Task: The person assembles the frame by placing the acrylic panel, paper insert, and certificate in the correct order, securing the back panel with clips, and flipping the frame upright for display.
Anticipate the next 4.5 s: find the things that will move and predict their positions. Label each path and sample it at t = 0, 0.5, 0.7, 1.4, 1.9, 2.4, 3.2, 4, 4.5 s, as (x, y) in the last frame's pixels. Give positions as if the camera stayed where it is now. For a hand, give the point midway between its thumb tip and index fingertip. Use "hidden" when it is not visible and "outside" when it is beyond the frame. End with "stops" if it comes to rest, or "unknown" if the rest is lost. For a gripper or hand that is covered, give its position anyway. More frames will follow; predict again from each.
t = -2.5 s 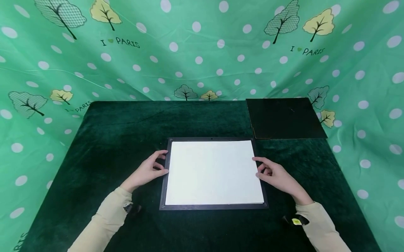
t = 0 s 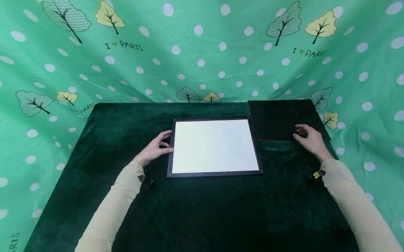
black back panel with folding stand: (288, 120) (288, 120) (288, 120) (286, 120) (291, 119) (297, 119) (310, 118) (287, 119) (269, 123)
left hand: (169, 140) (169, 140) (168, 140) (168, 140) (169, 140) (169, 136) (224, 131) (243, 123) (229, 122)
right hand: (295, 130) (316, 127) (323, 126) (325, 120) (333, 118) unknown

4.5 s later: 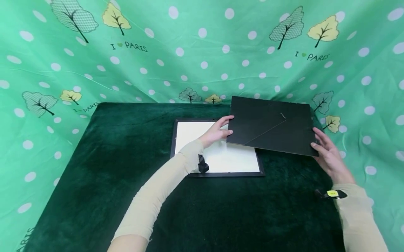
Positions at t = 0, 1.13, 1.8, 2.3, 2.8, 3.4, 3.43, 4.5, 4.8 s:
black back panel with folding stand: (271, 125) (236, 140) (225, 145) (224, 146) (219, 145) (216, 145) stops
left hand: (232, 124) (197, 144) (185, 153) (172, 152) (171, 149) (175, 153) stops
right hand: (314, 135) (273, 145) (264, 148) (261, 149) (256, 148) (252, 149) stops

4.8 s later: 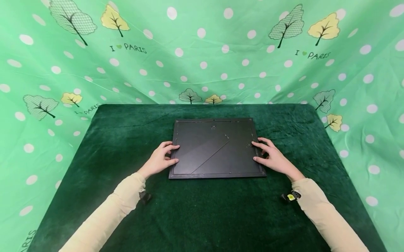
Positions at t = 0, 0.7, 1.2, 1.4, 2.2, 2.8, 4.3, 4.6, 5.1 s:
left hand: (176, 155) (170, 149) (172, 150) (172, 151) (172, 151) (172, 152) (174, 145) stops
right hand: (252, 151) (253, 150) (256, 149) (257, 149) (256, 146) (255, 147) (254, 127) stops

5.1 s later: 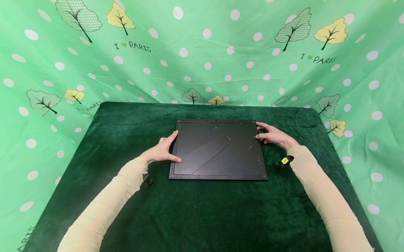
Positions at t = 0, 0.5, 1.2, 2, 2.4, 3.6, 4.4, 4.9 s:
right hand: (255, 129) (255, 129) (253, 128) (254, 129) (253, 129) (243, 146) (229, 160) (228, 160)

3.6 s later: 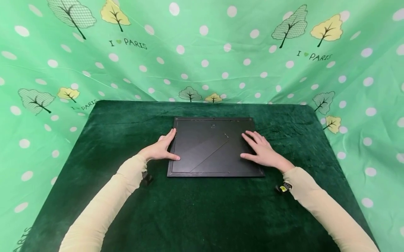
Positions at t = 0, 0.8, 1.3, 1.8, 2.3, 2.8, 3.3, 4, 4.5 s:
right hand: (241, 144) (227, 157) (226, 158) (226, 155) (225, 155) (223, 156) (223, 156) (204, 159) (197, 160)

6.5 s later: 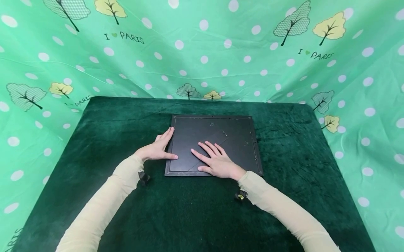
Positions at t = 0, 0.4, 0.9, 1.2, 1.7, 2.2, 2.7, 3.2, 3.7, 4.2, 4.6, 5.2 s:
right hand: (192, 160) (191, 159) (195, 151) (196, 150) (205, 146) (207, 144) (208, 143) (211, 139) (215, 134) stops

